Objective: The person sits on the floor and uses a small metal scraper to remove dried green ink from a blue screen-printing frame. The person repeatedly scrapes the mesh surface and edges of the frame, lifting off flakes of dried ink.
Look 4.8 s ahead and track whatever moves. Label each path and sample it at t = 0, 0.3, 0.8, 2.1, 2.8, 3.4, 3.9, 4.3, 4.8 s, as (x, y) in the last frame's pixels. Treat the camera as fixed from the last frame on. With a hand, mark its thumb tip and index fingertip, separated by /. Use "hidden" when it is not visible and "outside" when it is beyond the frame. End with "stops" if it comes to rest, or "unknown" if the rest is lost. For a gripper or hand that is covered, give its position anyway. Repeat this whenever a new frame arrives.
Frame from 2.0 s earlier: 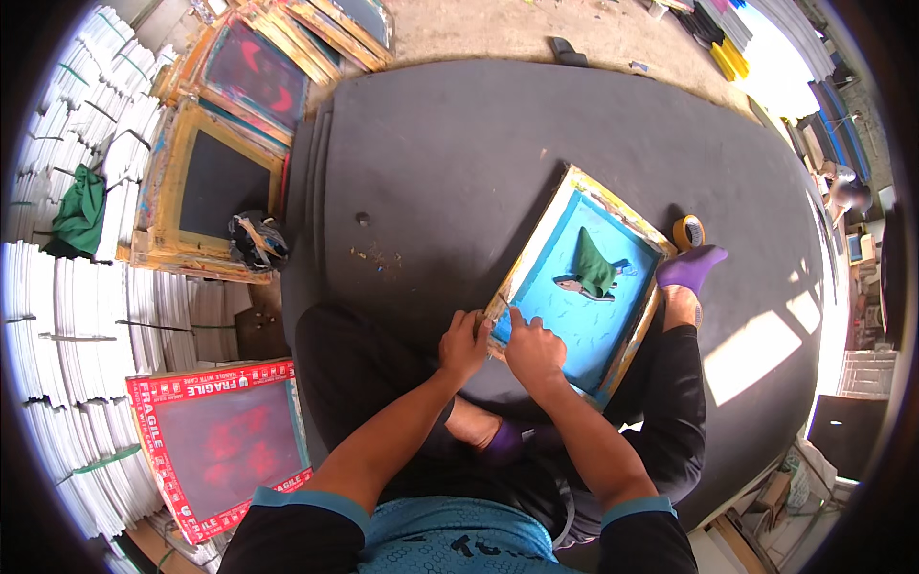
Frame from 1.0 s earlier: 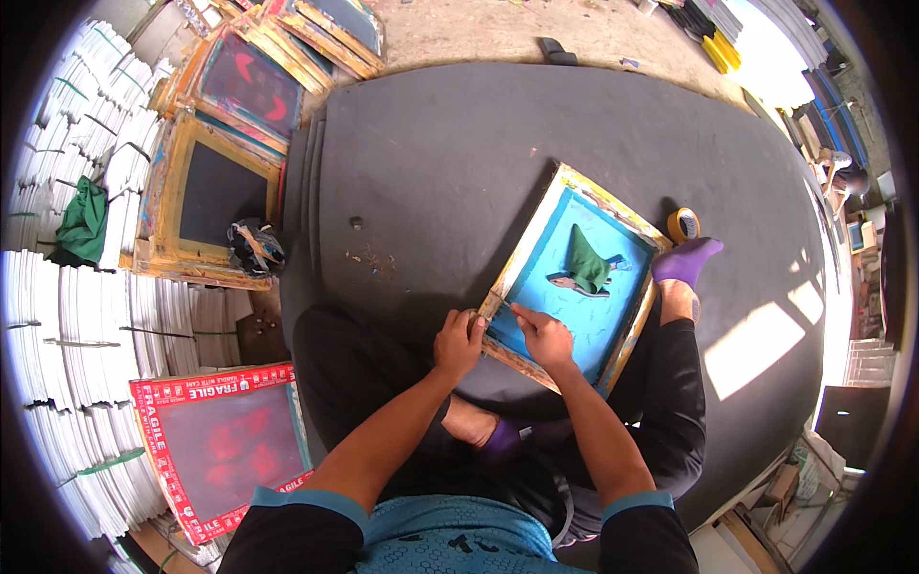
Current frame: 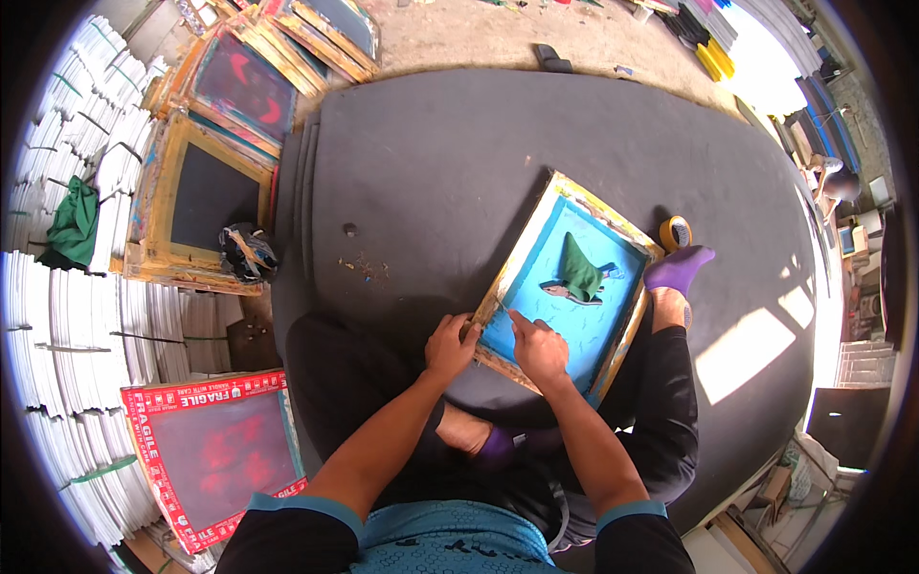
small metal scraper: (507, 310) (502, 310) (502, 305) (505, 302) (512, 304) (508, 294) (509, 294) (515, 297) (511, 286)
right hand: (517, 329)/(513, 314) (509, 332)/(507, 315) (513, 321)/(512, 309) (515, 325)/(513, 308) (523, 326)/(521, 310) (515, 317)/(512, 299) (517, 308)/(513, 296) stops

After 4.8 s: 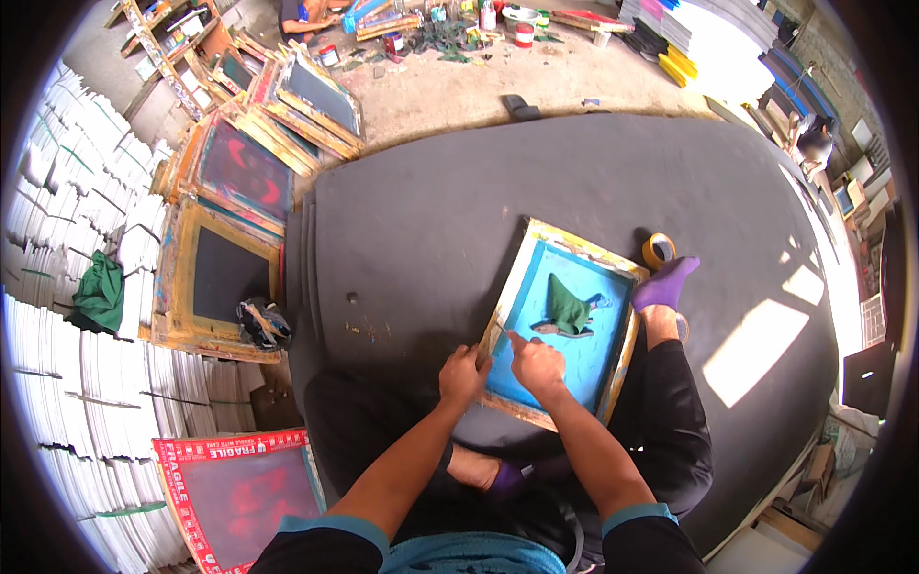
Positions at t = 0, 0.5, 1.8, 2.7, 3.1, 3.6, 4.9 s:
right hand: (516, 350)/(513, 337) (519, 341)/(513, 330) (524, 344)/(519, 331) (514, 332)/(506, 329) (522, 343)/(517, 330) (518, 323)/(511, 325) (524, 333)/(519, 322)

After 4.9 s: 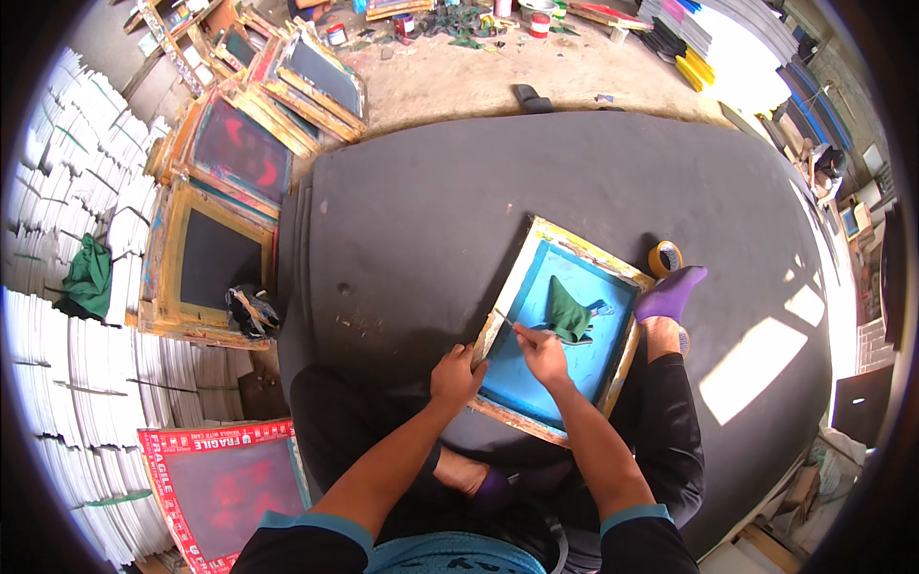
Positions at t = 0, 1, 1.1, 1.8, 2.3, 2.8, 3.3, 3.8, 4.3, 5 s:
small metal scraper: (510, 321) (515, 316) (514, 316) (515, 317) (509, 311) (518, 309) (515, 310) (518, 311) (515, 309) (519, 302)
right hand: (519, 336)/(515, 324) (525, 333)/(521, 322) (526, 332)/(522, 322) (525, 331)/(522, 319) (521, 323)/(523, 311) (531, 324)/(525, 314) (527, 326)/(522, 316) (531, 327)/(523, 305) (525, 319)/(522, 305) (530, 318)/(527, 309)

